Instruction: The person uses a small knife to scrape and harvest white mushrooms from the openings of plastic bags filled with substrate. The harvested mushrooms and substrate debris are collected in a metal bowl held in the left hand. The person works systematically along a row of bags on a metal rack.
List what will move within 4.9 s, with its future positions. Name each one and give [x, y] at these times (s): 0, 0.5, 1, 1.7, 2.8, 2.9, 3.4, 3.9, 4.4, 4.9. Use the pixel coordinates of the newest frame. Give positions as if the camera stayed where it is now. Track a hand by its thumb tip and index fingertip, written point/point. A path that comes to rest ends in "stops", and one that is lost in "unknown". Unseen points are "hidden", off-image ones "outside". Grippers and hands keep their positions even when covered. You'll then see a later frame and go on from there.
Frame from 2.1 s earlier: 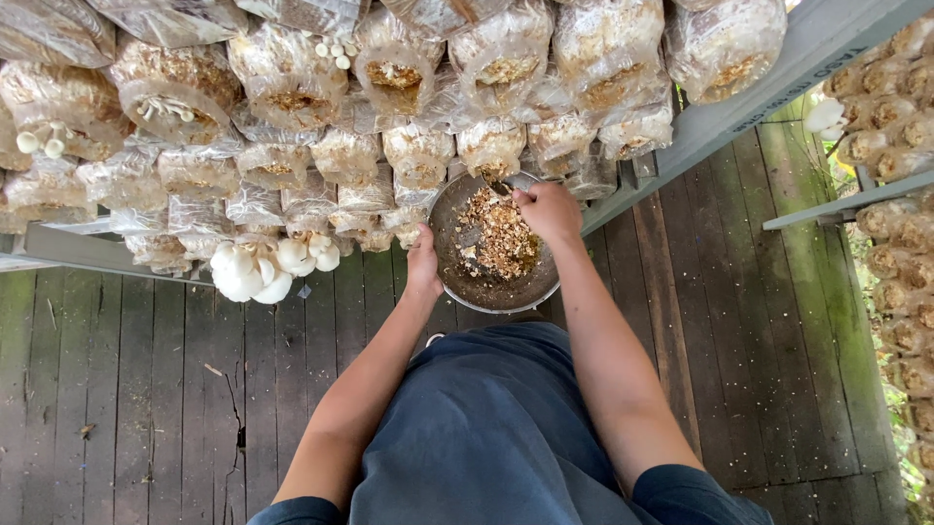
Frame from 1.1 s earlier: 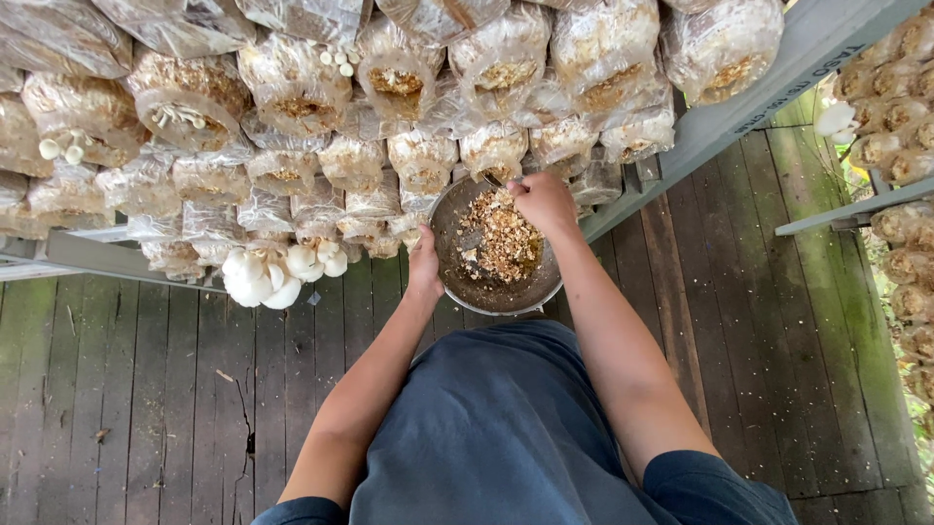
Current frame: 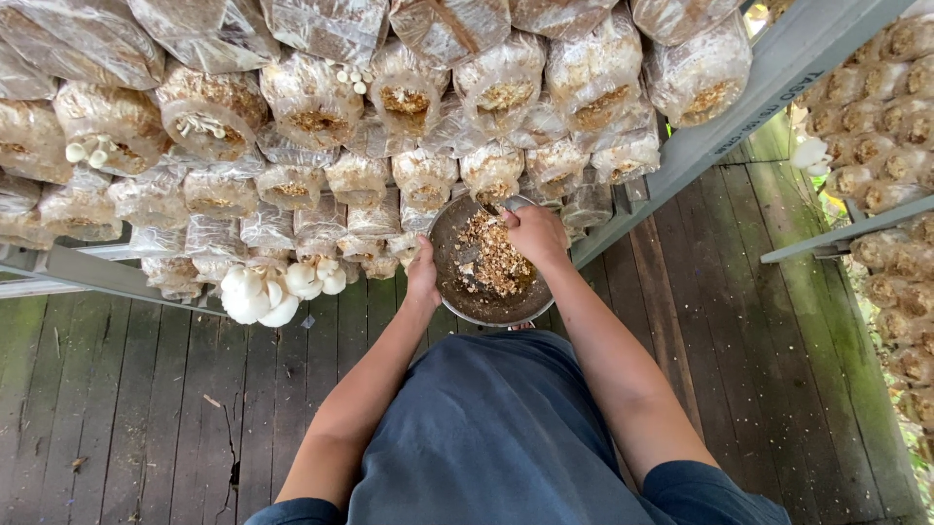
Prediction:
small metal knife: [492, 209] [493, 207] [513, 205] [494, 197] [514, 206] [518, 208] [493, 195] [519, 215] [512, 237] [530, 209]
right hand: [503, 217]/[511, 232] [505, 218]/[514, 232] [530, 218]/[535, 225] [509, 234]/[508, 228] [528, 233]/[527, 230] [535, 232]/[533, 233] [502, 235]/[504, 218] [527, 236]/[526, 232] [521, 256]/[523, 259] [530, 222]/[526, 214]

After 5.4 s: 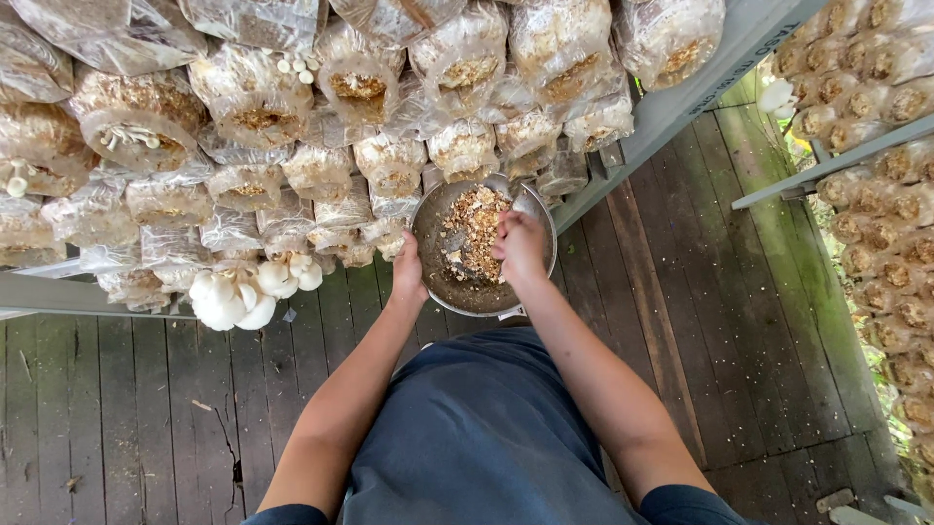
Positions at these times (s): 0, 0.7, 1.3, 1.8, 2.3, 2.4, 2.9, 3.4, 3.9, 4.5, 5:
small metal knife: [514, 200] [485, 189] [503, 166] [489, 181] [499, 175] [496, 183] [501, 182] [489, 189] stops
right hand: [513, 215]/[506, 212] [490, 207]/[485, 211] [504, 181]/[496, 190] [484, 203]/[479, 208] [498, 193]/[494, 194] [493, 199]/[488, 199] [492, 204]/[487, 210] [485, 207]/[478, 212] [485, 207]/[481, 205] stops

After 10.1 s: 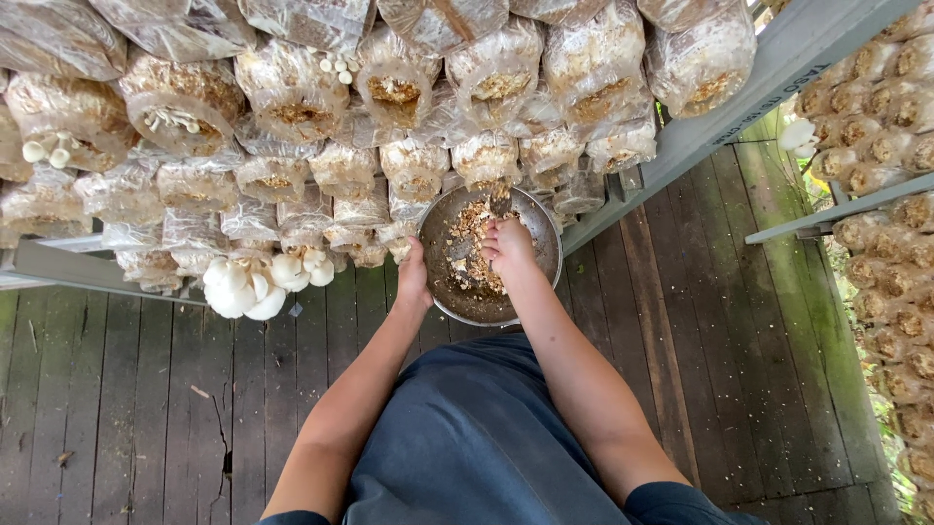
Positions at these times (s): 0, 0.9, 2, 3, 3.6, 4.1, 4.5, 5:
right hand: [500, 222]/[491, 224] [496, 207]/[487, 208] [494, 216]/[486, 217] [509, 208]/[503, 210] [496, 218]/[490, 224] [499, 207]/[494, 212] [498, 208]/[493, 214] [499, 215]/[495, 223]

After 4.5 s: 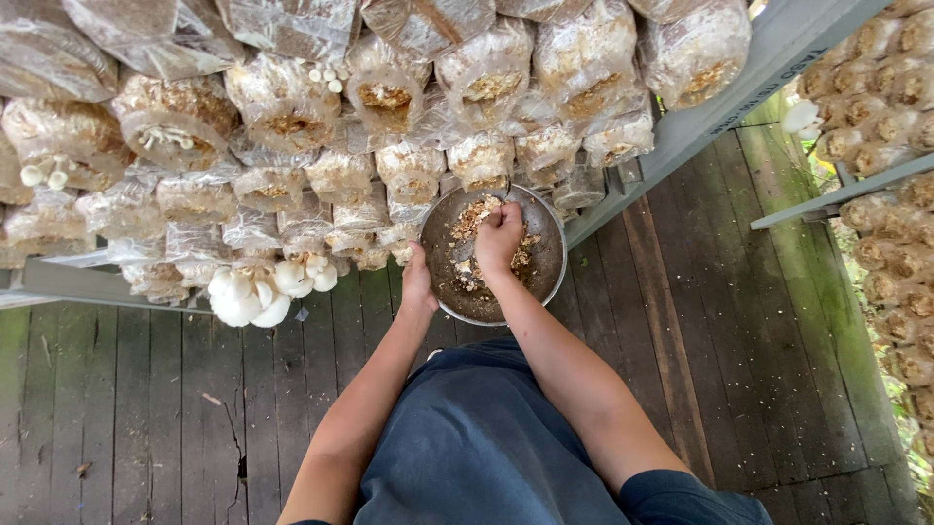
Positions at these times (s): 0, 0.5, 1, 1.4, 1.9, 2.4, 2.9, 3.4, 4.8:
right hand: [499, 207]/[493, 214] [500, 214]/[496, 222] [497, 218]/[494, 224] [513, 194]/[509, 201] [509, 207]/[504, 217] [506, 221]/[503, 229] [508, 222]/[504, 229] [505, 217]/[500, 223] [495, 213]/[487, 222]

